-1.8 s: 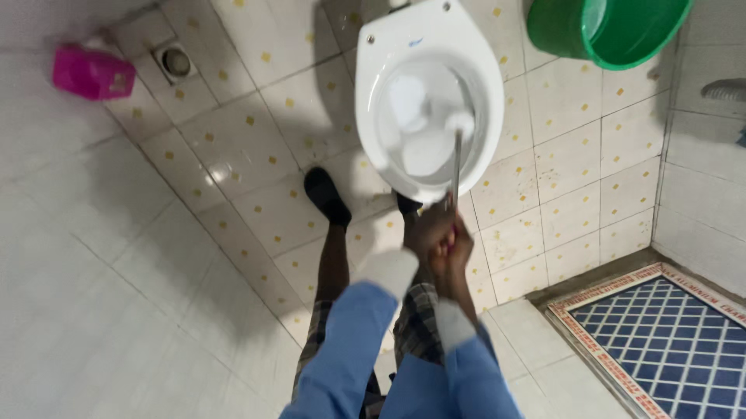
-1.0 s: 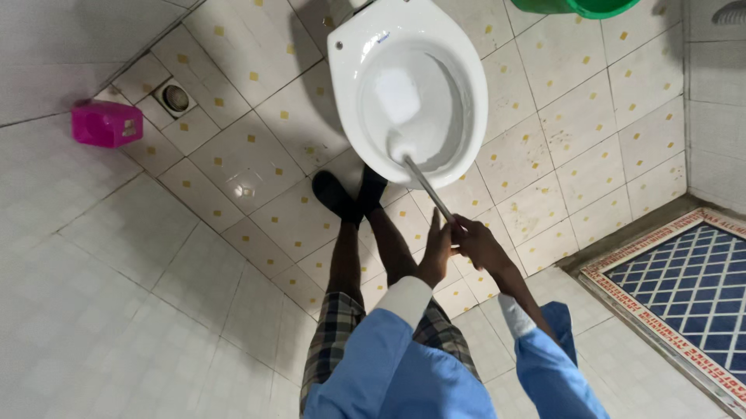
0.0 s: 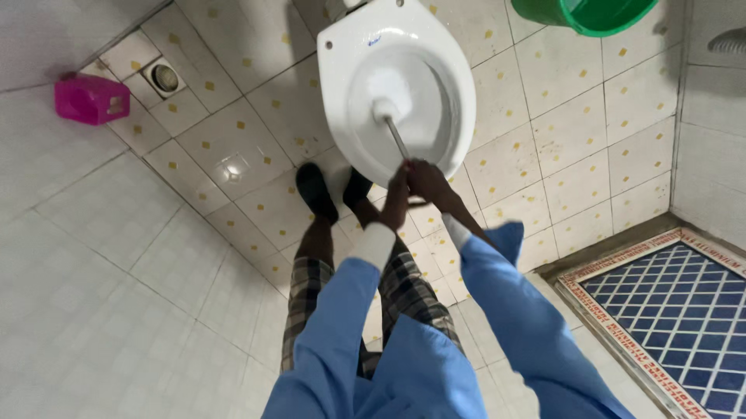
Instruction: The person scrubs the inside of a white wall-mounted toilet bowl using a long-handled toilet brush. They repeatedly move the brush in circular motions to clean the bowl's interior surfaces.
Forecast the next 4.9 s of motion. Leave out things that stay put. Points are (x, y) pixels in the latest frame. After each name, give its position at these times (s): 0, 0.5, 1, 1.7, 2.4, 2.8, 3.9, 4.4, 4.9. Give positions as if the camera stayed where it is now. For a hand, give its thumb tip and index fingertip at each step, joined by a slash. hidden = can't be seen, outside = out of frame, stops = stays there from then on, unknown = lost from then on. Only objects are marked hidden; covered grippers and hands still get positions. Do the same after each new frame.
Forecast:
long-handled toilet brush with white head and pink grip: (400, 143) (398, 140) (363, 137) (351, 132) (393, 97) (408, 98) (441, 177) (423, 216) (424, 224)
left hand: (406, 164)/(415, 160) (400, 156)/(408, 156) (371, 202)/(369, 180) (328, 211)/(323, 179) (352, 178)/(354, 144) (359, 169)/(368, 132) (404, 228)/(412, 196) (408, 266)/(408, 233) (398, 275)/(395, 247)
right hand: (408, 178)/(409, 173) (396, 171)/(401, 163) (361, 206)/(372, 183) (326, 207)/(344, 185) (353, 172)/(367, 156) (360, 162)/(378, 145) (393, 229)/(394, 215) (399, 270)/(398, 255) (396, 280)/(389, 268)

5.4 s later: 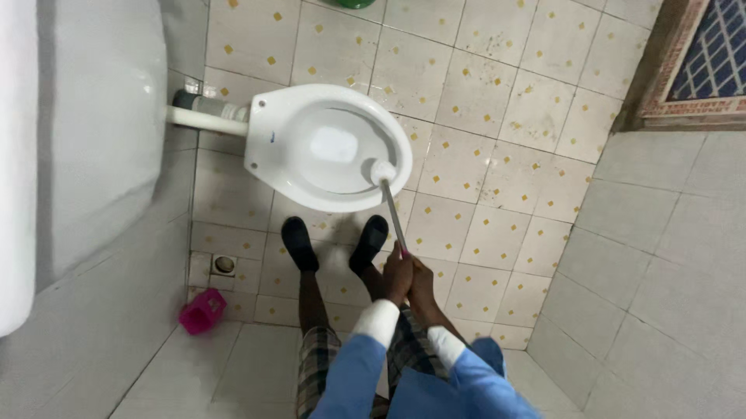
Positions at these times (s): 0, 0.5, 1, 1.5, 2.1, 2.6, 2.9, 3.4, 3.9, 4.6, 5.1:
long-handled toilet brush with white head and pink grip: (394, 215) (301, 235) (277, 209) (272, 232) (356, 265) (351, 282) (398, 254) (408, 230) (418, 220) (414, 193) (419, 190)
left hand: (406, 251)/(397, 240) (330, 283)/(318, 267) (289, 263)/(284, 247) (285, 285)/(278, 268) (354, 315)/(349, 293) (359, 333)/(347, 313) (402, 307)/(392, 289) (422, 279)/(405, 263) (427, 269)/(412, 251) (437, 241)/(423, 231) (442, 236)/(422, 222)
right hand: (408, 260)/(398, 257) (334, 298)/(329, 280) (290, 278)/(293, 260) (286, 296)/(291, 277) (347, 318)/(343, 311) (360, 340)/(351, 337) (407, 313)/(395, 304) (414, 292)/(411, 281) (433, 277)/(424, 269) (440, 247)/(429, 247) (449, 231)/(438, 233)

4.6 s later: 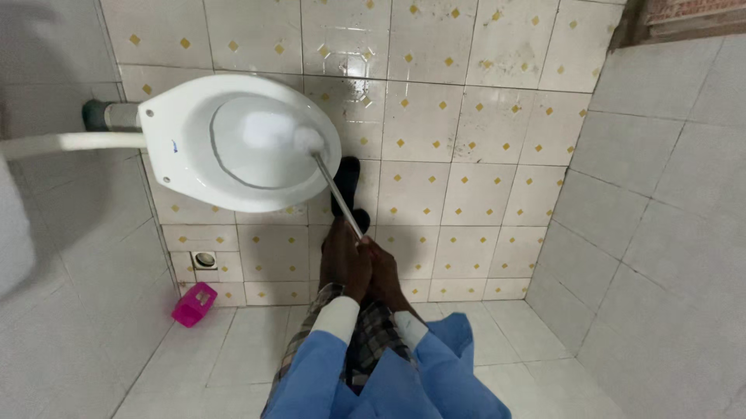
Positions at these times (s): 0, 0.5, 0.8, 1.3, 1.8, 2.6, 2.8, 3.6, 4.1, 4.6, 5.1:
long-handled toilet brush with white head and pink grip: (335, 190) (336, 187) (338, 176) (331, 172) (332, 185) (254, 166) (260, 165) (279, 163) (259, 141) (254, 190) (243, 166)
left hand: (364, 240)/(352, 229) (368, 235)/(349, 220) (366, 210)/(352, 203) (371, 193)/(354, 188) (385, 190)/(378, 187) (292, 170)/(282, 169) (293, 169)/(290, 168) (318, 168)/(313, 166) (315, 156)/(309, 153) (298, 180)/(301, 170) (286, 153)/(287, 150)
right hand: (366, 247)/(359, 246) (365, 234)/(357, 235) (372, 219)/(364, 224) (351, 212)/(352, 213) (385, 196)/(385, 198) (296, 173)/(292, 175) (304, 169)/(302, 172) (310, 172)/(306, 171) (303, 178)/(299, 176) (293, 187)/(295, 185) (292, 148)/(284, 145)

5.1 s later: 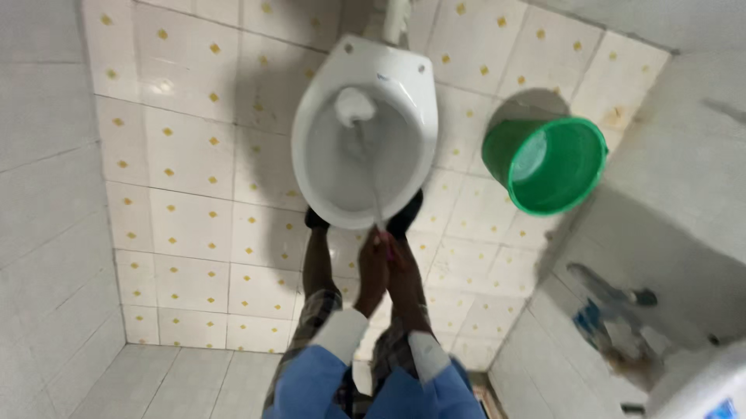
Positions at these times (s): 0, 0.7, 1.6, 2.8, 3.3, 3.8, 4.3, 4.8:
long-handled toilet brush with white head and pink grip: (371, 175) (406, 136) (433, 145) (407, 192) (378, 205) (366, 236) (375, 275) (386, 261)
left hand: (384, 235)/(380, 223) (415, 203)/(410, 190) (432, 201)/(424, 206) (389, 235)/(380, 237) (351, 255)/(352, 231) (330, 285)/(338, 262) (349, 325)/(354, 305) (371, 314)/(375, 300)
right hand: (389, 245)/(389, 230) (423, 212)/(410, 202) (439, 219)/(422, 205) (375, 250)/(368, 242) (321, 259)/(316, 252) (318, 294)/(312, 289) (343, 323)/(338, 321) (358, 329)/(358, 323)

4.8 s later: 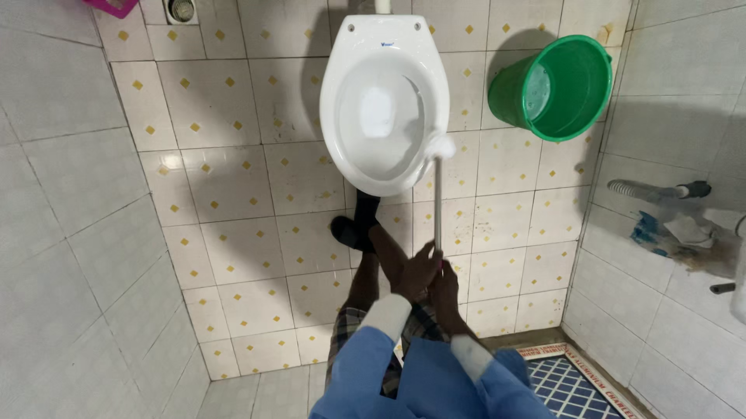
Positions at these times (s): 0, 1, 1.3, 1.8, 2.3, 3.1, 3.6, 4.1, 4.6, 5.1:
long-handled toilet brush with white head and pink grip: (438, 200) (427, 213) (414, 212) (365, 219) (338, 212) (346, 220) (349, 207) (352, 191) (351, 186) (347, 162)
left hand: (439, 254)/(437, 244) (445, 255)/(439, 262) (427, 252)/(423, 260) (372, 267)/(369, 268) (337, 260)/(334, 261) (342, 269)/(339, 264) (348, 251)/(343, 252) (353, 230)/(349, 234) (353, 230)/(351, 224) (345, 201)/(341, 204)
right hand: (433, 266)/(431, 262) (446, 277)/(446, 267) (429, 269)/(422, 260) (373, 288)/(373, 272) (333, 280)/(323, 278) (330, 277)/(323, 265) (337, 257)/(326, 254) (350, 245)/(348, 231) (348, 245)/(343, 229) (344, 219)/(343, 200)

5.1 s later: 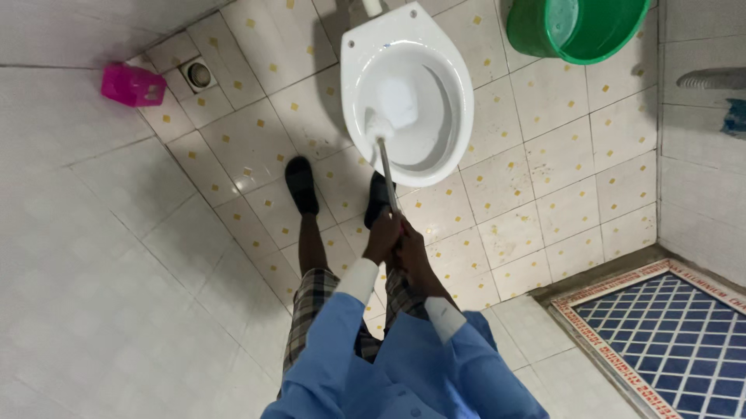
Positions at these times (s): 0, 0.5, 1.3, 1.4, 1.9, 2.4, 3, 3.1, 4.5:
long-handled toilet brush with white head and pink grip: (388, 175) (367, 157) (376, 121) (370, 126) (375, 134) (392, 126) (396, 130) (400, 121) (376, 106)
left hand: (398, 208)/(395, 210) (374, 193)/(375, 198) (374, 171)/(370, 157) (373, 173)/(369, 160) (373, 172)/(367, 157) (377, 168)/(372, 152) (379, 162)/(369, 144) (377, 153)/(377, 139) (334, 123)/(337, 111)
right hand: (403, 230)/(396, 212) (360, 219)/(366, 193) (358, 183)/(367, 158) (358, 185)/(367, 159) (373, 180)/(374, 163) (389, 175)/(388, 162) (375, 172)/(380, 157) (377, 160)/(379, 148) (342, 122)/(352, 118)

